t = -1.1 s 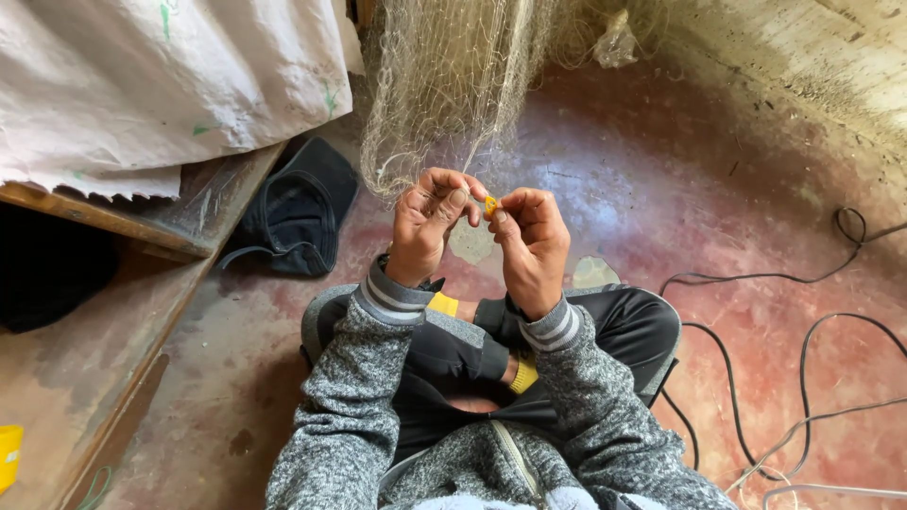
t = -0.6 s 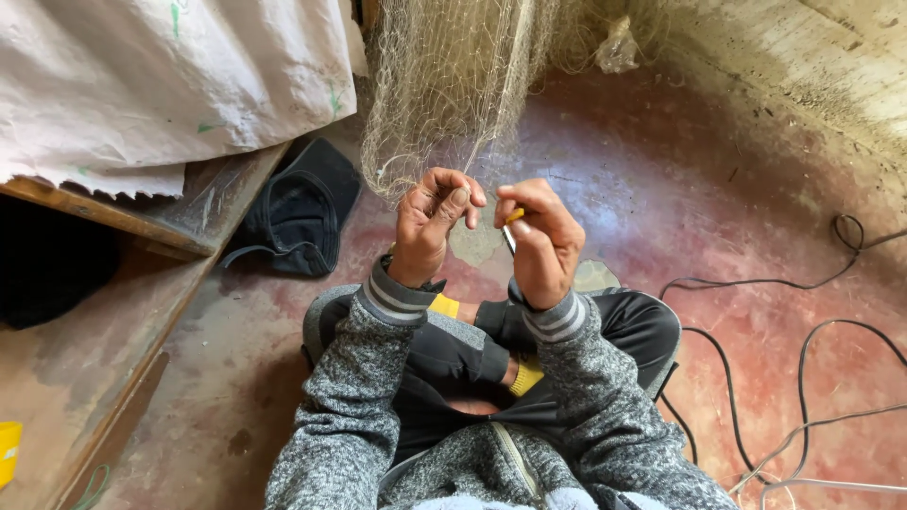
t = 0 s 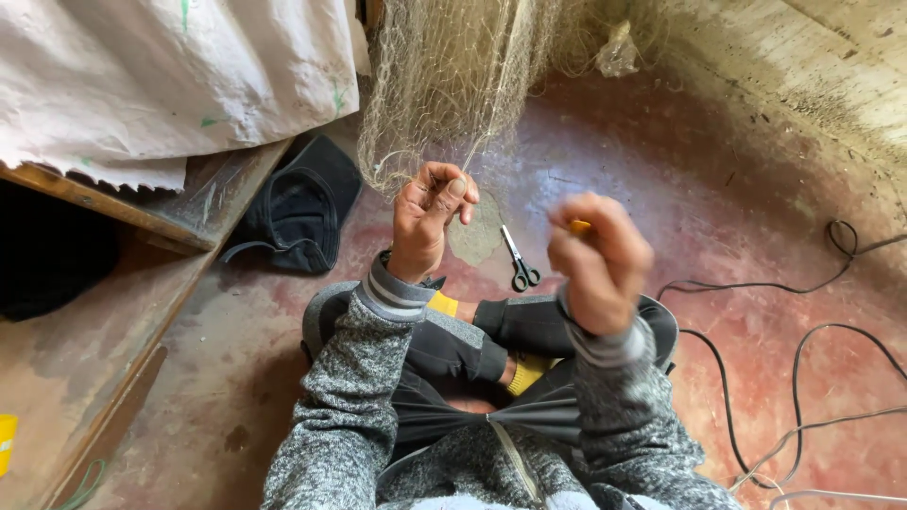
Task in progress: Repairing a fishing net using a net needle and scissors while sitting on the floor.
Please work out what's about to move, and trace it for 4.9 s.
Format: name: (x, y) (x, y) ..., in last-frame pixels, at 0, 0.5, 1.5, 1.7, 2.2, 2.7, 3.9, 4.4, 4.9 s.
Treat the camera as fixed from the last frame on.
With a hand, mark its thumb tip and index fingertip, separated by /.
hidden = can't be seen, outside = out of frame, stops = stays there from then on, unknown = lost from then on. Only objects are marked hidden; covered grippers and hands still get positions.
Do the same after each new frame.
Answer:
yellow net needle: (578, 227) (553, 274) (642, 141) (633, 124) (618, 201) (611, 202) (563, 207) (477, 159) (469, 192)
left hand: (458, 182)/(460, 180) (451, 176)/(453, 176) (448, 177)/(454, 180) (449, 178)/(453, 180) (430, 172)/(437, 173) (425, 177)/(436, 198) (439, 172)/(443, 171) (428, 165)/(435, 171) (430, 167)/(437, 172)
right hand: (557, 238)/(558, 220) (522, 275)/(510, 269) (601, 141)/(587, 116) (597, 120)/(587, 92) (580, 204)/(563, 189) (567, 208)/(545, 199) (564, 211)/(525, 179) (496, 164)/(473, 147) (467, 195)/(463, 163)

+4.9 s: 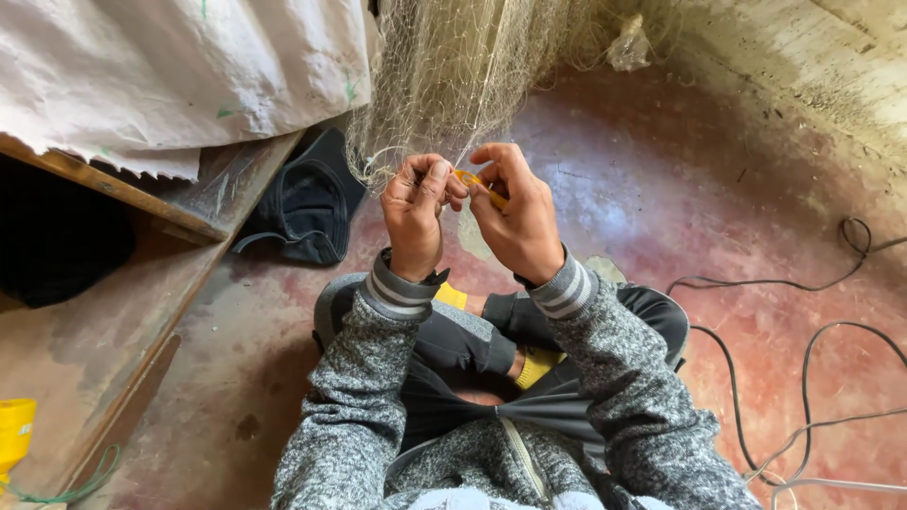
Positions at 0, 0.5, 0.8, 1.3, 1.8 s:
yellow net needle: (480, 188) (478, 183) (474, 179) (477, 189) (479, 219)
right hand: (478, 191)/(475, 159) (473, 177)/(475, 146) (460, 171)/(459, 140) (456, 170)/(450, 162) (489, 205)/(479, 212)

